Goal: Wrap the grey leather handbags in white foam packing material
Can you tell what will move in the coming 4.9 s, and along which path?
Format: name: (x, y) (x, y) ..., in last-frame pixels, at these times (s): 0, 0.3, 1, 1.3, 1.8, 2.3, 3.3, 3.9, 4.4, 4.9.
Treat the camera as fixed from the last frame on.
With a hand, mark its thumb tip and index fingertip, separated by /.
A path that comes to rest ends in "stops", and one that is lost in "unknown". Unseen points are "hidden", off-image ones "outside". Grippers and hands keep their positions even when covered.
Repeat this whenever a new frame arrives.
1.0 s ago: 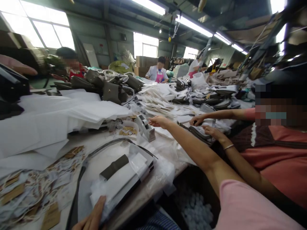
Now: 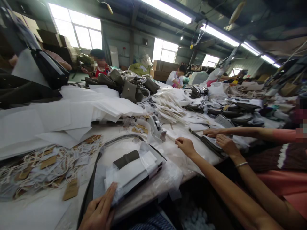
grey leather handbag in white foam wrap: (130, 171) (129, 170) (127, 171) (128, 174) (128, 171) (127, 177) (129, 171) stops
strip of clear tape: (173, 138) (162, 134) (138, 145) (125, 165) (132, 140) (107, 184) hidden hidden hidden hidden
right hand: (175, 141)/(175, 143) (164, 135)/(163, 137) (140, 144)/(141, 146) (125, 162)/(127, 164) (137, 139)/(136, 138) (113, 183)/(112, 185) unknown

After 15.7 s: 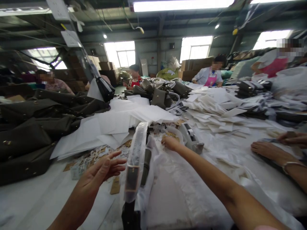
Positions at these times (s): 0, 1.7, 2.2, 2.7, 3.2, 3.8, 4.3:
grey leather handbag in white foam wrap: (138, 182) hidden hidden hidden outside outside outside
grey and white hang tag: hidden hidden hidden (64, 156) (118, 153) (137, 158) (136, 158)
left hand: (111, 158)/(118, 152) (78, 152)/(74, 151) (84, 150)/(81, 147) (67, 164)/(65, 160) (118, 163)/(122, 156) (138, 154)/(141, 159) (136, 159)/(139, 158)

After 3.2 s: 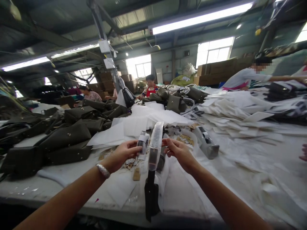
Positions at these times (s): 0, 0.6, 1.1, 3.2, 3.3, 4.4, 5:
grey leather handbag in white foam wrap: (155, 174) (170, 198) (171, 193) (161, 167) (160, 169) (166, 192) (161, 199)
grey and white hang tag: (142, 142) (156, 143) (156, 143) (147, 136) (145, 133) (158, 143) (160, 145)
brown cardboard hang tag: hidden hidden hidden hidden hidden (162, 147) (152, 140)
left hand: (143, 148)/(145, 145) (157, 139)/(159, 146) (156, 143)/(157, 145) (148, 136)/(152, 140) (147, 133)/(150, 137) (158, 144)/(160, 146) (159, 147)/(160, 148)
right hand: (167, 138)/(160, 142) (162, 143)/(163, 142) (157, 149)/(155, 144) unknown

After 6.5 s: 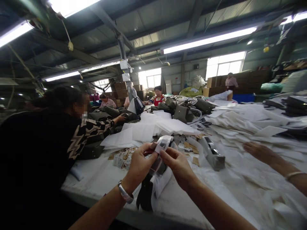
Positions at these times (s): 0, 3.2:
grey leather handbag in white foam wrap: (154, 179) (165, 172)
grey and white hang tag: (161, 146) (156, 151)

